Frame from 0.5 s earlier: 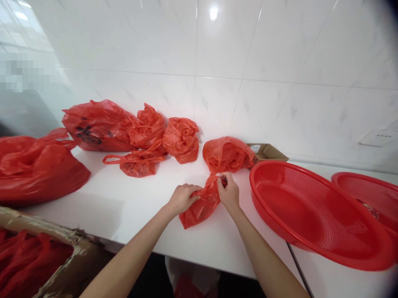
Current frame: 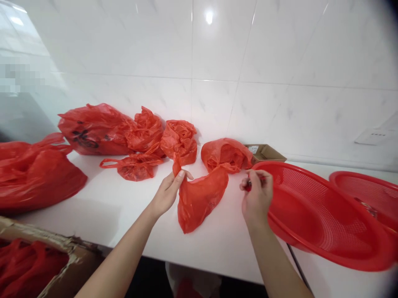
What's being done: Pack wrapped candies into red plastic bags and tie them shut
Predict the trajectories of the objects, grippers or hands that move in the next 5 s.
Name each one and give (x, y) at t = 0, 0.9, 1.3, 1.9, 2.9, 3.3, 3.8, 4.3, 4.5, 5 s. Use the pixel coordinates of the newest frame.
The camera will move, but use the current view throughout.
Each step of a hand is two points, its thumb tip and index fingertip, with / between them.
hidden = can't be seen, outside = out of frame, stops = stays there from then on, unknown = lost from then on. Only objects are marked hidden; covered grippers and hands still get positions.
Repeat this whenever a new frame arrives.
small red plastic bag of candies: (199, 199) (194, 206) (197, 209) (199, 208) (204, 232) (188, 217) (197, 222) (185, 213) stops
left hand: (184, 171)/(192, 179) (193, 184)/(203, 188) (194, 186)/(203, 193) (177, 181)/(190, 190) (222, 186)/(222, 194) (207, 185)/(208, 197) (190, 190)/(200, 184) (162, 195)/(168, 197) (154, 203)/(159, 207) (180, 197)/(180, 199)
right hand: (248, 173)/(250, 175) (199, 217)/(200, 217) (183, 195)/(184, 201) (213, 181)/(221, 190) (198, 175)/(195, 169) (214, 194)/(212, 196) (202, 188)/(199, 193) (219, 191)/(216, 195) (225, 194)/(221, 197) (201, 201)/(197, 198)

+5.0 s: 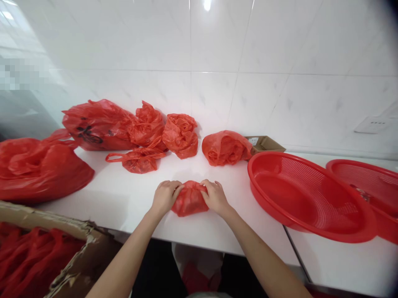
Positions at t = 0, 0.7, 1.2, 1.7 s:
left hand: (184, 186)/(183, 188) (180, 192)/(180, 195) (177, 194)/(181, 187) (188, 184)/(191, 185)
right hand: (203, 190)/(199, 187) (210, 187)/(204, 185) (212, 187)/(210, 180) (200, 185)/(201, 185)

